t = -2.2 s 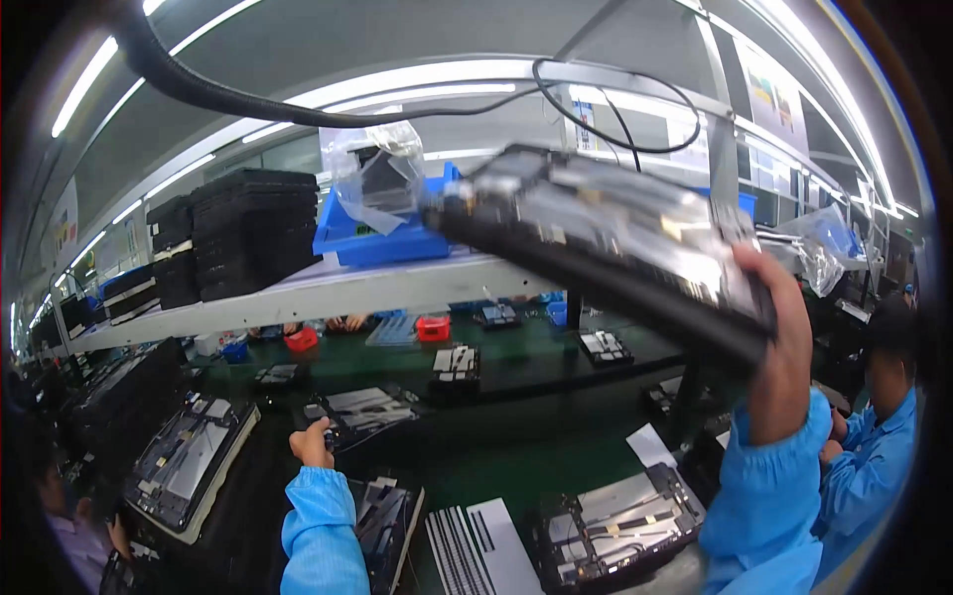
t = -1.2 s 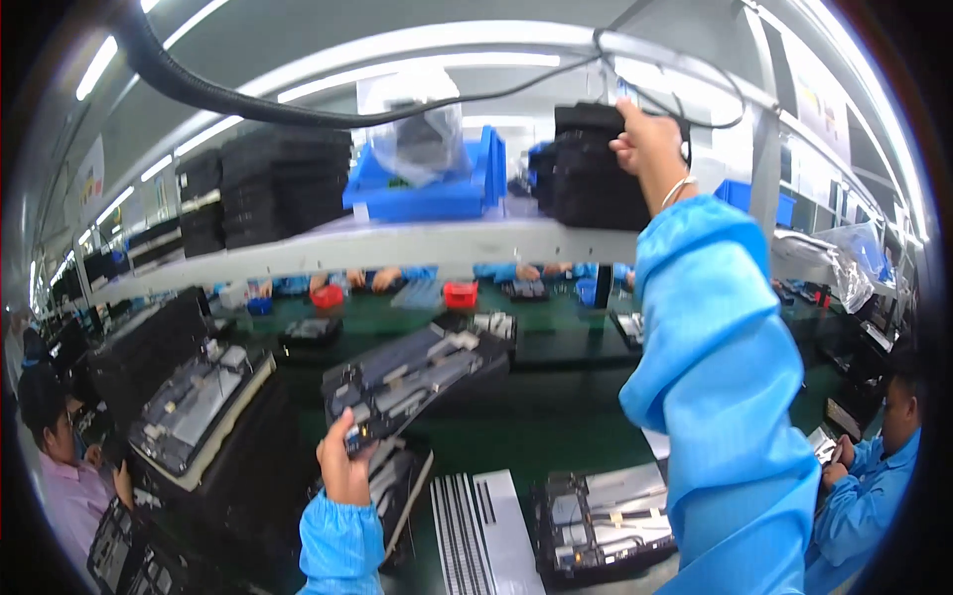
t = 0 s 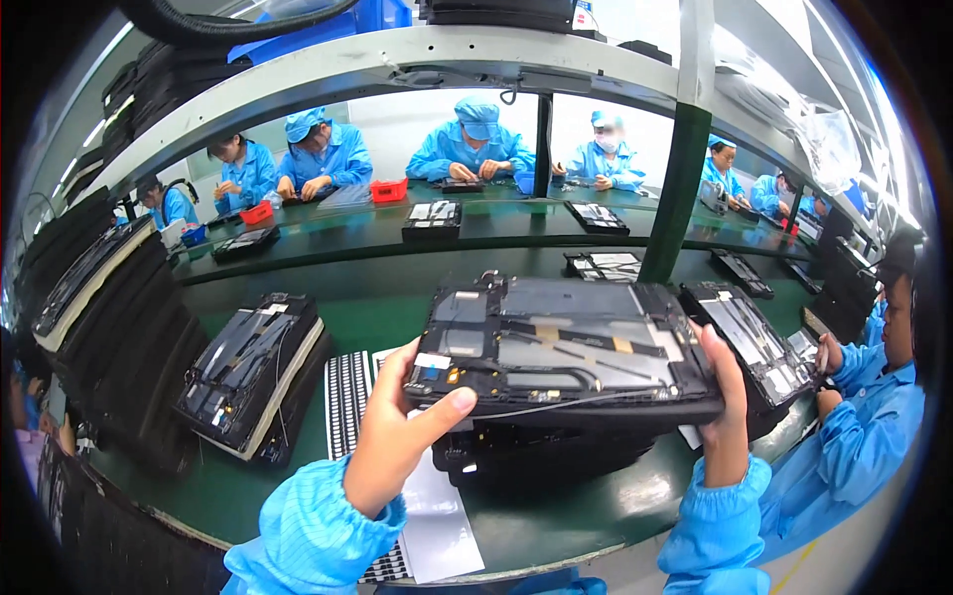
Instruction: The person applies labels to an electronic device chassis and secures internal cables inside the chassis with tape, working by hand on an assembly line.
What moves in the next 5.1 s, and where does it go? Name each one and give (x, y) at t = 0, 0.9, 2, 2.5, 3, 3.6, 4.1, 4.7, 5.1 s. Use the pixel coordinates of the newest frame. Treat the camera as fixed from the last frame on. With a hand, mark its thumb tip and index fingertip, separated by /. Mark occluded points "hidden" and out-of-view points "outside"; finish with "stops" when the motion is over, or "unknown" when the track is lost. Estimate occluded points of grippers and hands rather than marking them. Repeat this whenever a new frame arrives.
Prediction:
left hand: (471, 394)/(441, 338) (397, 417)/(409, 407) (479, 462)/(502, 432) (486, 458)/(508, 443) (508, 464)/(534, 433) (508, 466)/(539, 437) (484, 448)/(514, 444) (396, 417)/(407, 409) (382, 415)/(390, 407)
right hand: (709, 325)/(668, 314) (403, 442)/(407, 444) (605, 412)/(609, 412) (570, 429)/(576, 426) (567, 428)/(577, 424) (575, 435)/(580, 422) (578, 421)/(581, 399) (404, 430)/(408, 422) (391, 411)/(400, 414)

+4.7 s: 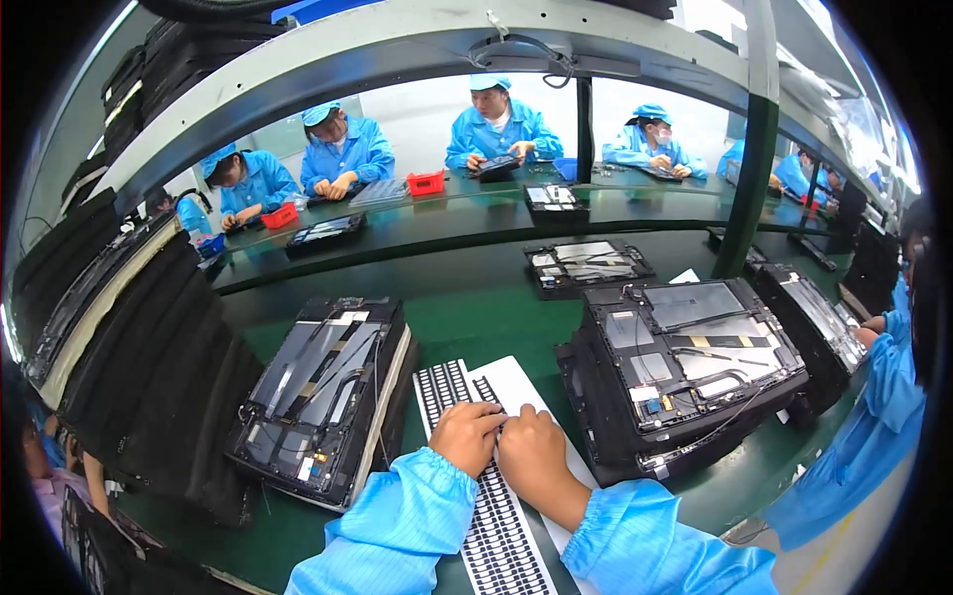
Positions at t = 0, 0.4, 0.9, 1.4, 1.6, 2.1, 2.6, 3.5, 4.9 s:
black device chassis on foam pad: (692, 347) (692, 347) (692, 347) (692, 347) (692, 347) (692, 347) (692, 347) (692, 347) (434, 280)
left hand: (492, 427)/(503, 416) (472, 426)/(481, 416) (459, 420)/(467, 408) (727, 419)/(756, 393) (723, 429)/(751, 396) (729, 426)/(753, 393) (739, 429)/(763, 404) (735, 428)/(769, 404) (354, 458)/(250, 363)
right hand: (504, 440)/(507, 432) (485, 421)/(494, 422) (466, 467)/(463, 453) (780, 396)/(783, 393) (772, 401)/(774, 395) (767, 401)/(770, 396) (776, 406)/(782, 393) (758, 406)/(766, 391) (596, 167)/(565, 163)

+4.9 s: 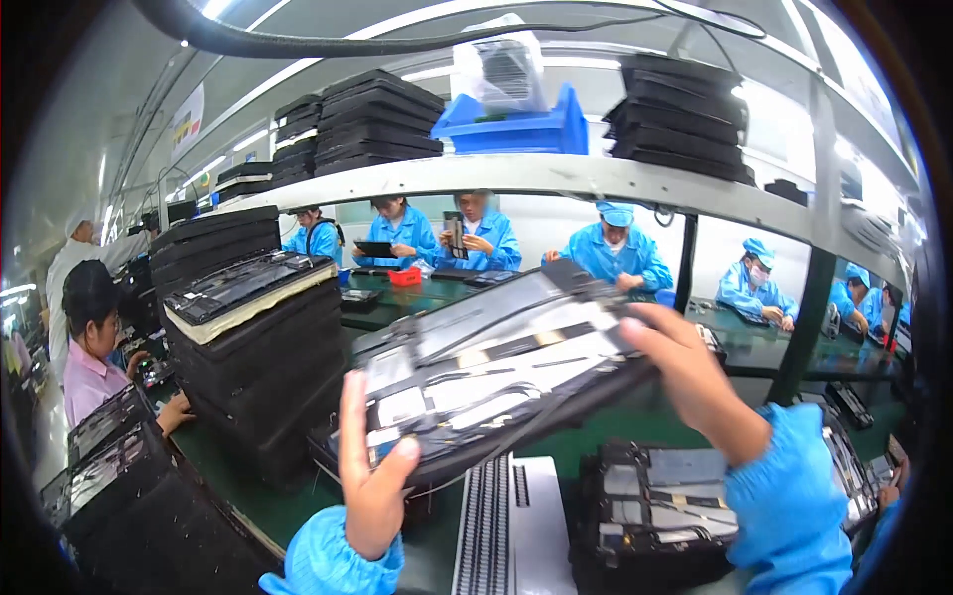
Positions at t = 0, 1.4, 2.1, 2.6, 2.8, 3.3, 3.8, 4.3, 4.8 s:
black device chassis on foam pad: (499, 372) (400, 417) (400, 417) (400, 417) (400, 417) (390, 413) (395, 414) (381, 416) (381, 416)
black device chassis on foam pad: hidden (550, 400) (574, 397) (683, 430) (673, 480) (686, 484) stops
white backing sheet with few black stickers: (539, 528) (539, 528) (539, 528) (539, 528) (539, 528) (539, 528) (539, 528) (559, 491) (545, 515)
left hand: (411, 449)/(371, 377) (513, 519)/(524, 498) (545, 405)/(515, 383) (636, 492)/(619, 449) (623, 553)/(610, 504) (301, 445)/(301, 437) (368, 470)/(336, 455) (504, 529)/(508, 494) (537, 541)/(552, 511)
right hand: (628, 324)/(621, 314) (580, 436)/(583, 419) (614, 395)/(633, 411) (784, 415)/(775, 421) (767, 482)/(767, 478) (419, 511)/(435, 497) (454, 411)/(467, 402) (533, 454)/(547, 444) (518, 561)/(521, 539)

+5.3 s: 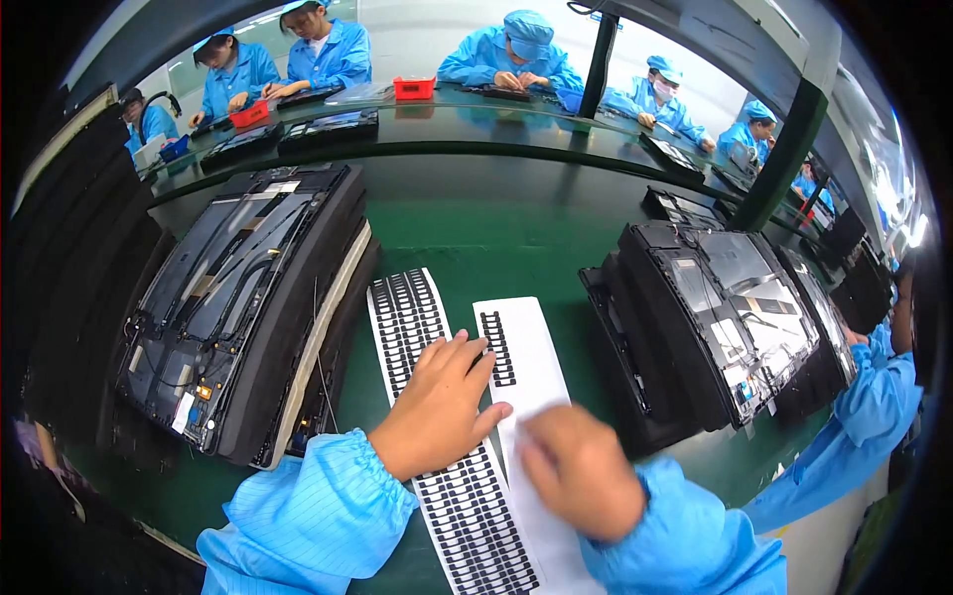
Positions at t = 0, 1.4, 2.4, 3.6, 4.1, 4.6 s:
left hand: (497, 412)/(491, 355) (740, 424)/(767, 403) (756, 440)/(783, 402) (754, 435)/(774, 405) (752, 438)/(770, 414) (494, 356)/(520, 328)
right hand: (521, 453)/(526, 431) (785, 391)/(785, 387) (779, 401)/(785, 394) (781, 393)/(794, 383) (779, 399)/(784, 382) (549, 494)/(544, 482)

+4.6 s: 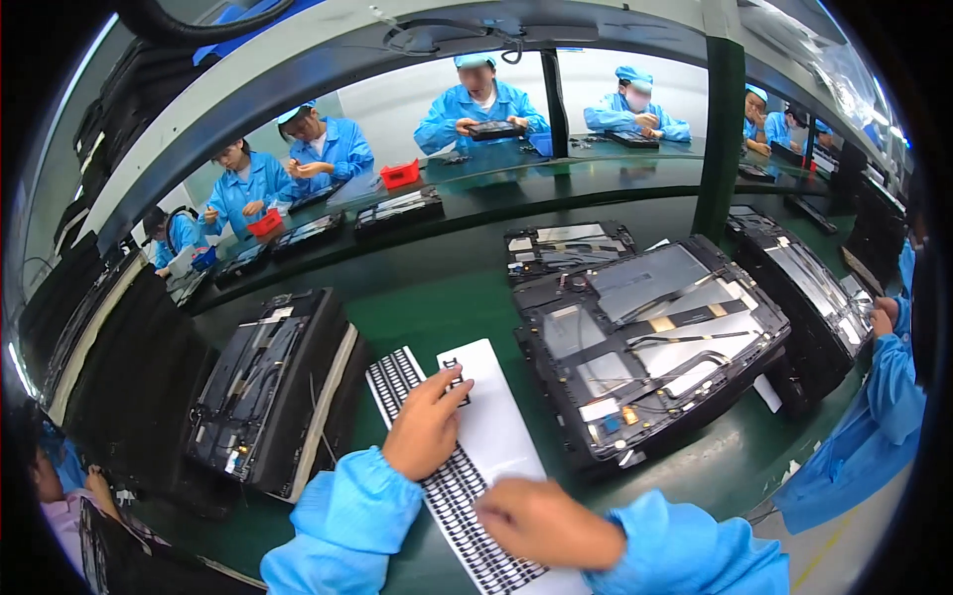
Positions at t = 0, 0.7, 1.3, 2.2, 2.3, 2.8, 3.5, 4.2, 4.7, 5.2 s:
black device chassis on foam pad: (652, 335) (652, 335) (652, 335) (652, 335) (652, 335) (652, 335) (652, 335) (639, 330) (533, 272) (269, 388)
left hand: (452, 411)/(468, 386) (444, 406)/(459, 386) (599, 461)/(652, 429) (709, 430)/(740, 388) (729, 409)/(758, 377) (719, 411)/(755, 377) (715, 410)/(750, 376) (466, 396)/(440, 345) (299, 461)/(295, 334) (238, 485)/(207, 474)
right hand: (484, 518)/(482, 509) (452, 393)/(461, 393) (789, 388)/(793, 393) (754, 367)/(754, 361) (754, 368)/(756, 361) (756, 374)/(761, 360) (749, 367)/(754, 359) (757, 315)/(753, 297) (762, 196)/(721, 167) (304, 279)/(316, 270)

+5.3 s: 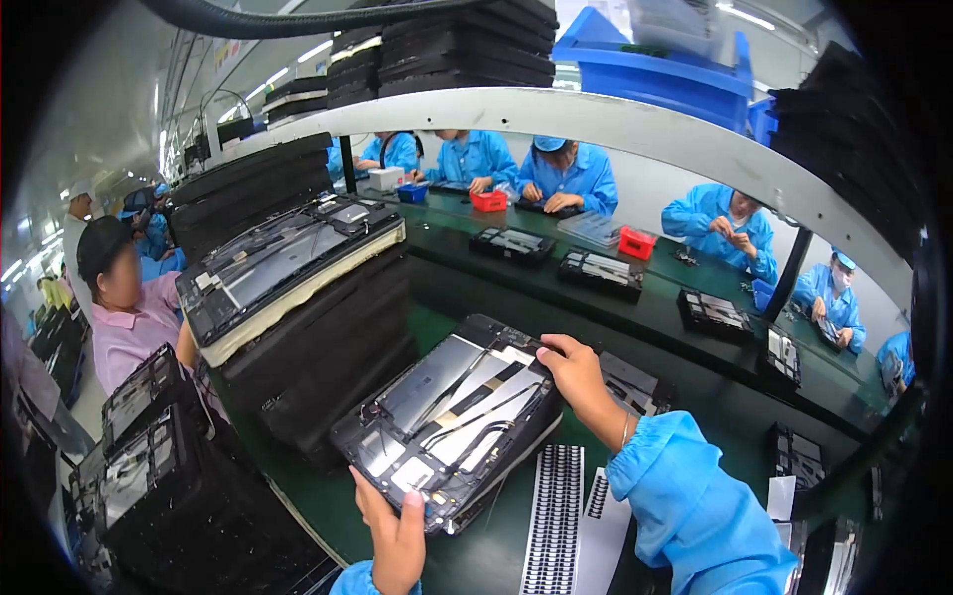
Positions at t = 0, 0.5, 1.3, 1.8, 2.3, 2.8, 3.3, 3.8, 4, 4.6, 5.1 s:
black device chassis on foam pad: (633, 387) (633, 387) (568, 393) (670, 332) (731, 574) stops
left hand: (399, 491)/(360, 458) (514, 537)/(484, 461) (530, 381)/(511, 368) (633, 293)/(594, 285) outside/(661, 574) (628, 569)/(630, 520) (589, 515)/(600, 489) (586, 513)/(598, 488) (586, 511)/(598, 486) (580, 518)/(602, 499) outside
right hand: (537, 350)/(542, 341) (521, 390)/(536, 352) (597, 424)/(607, 437) (727, 360)/(738, 380) outside/(803, 579) outside/(816, 579) (616, 489)/(615, 495) (604, 486)/(609, 492) (599, 482)/(606, 486) outside outside

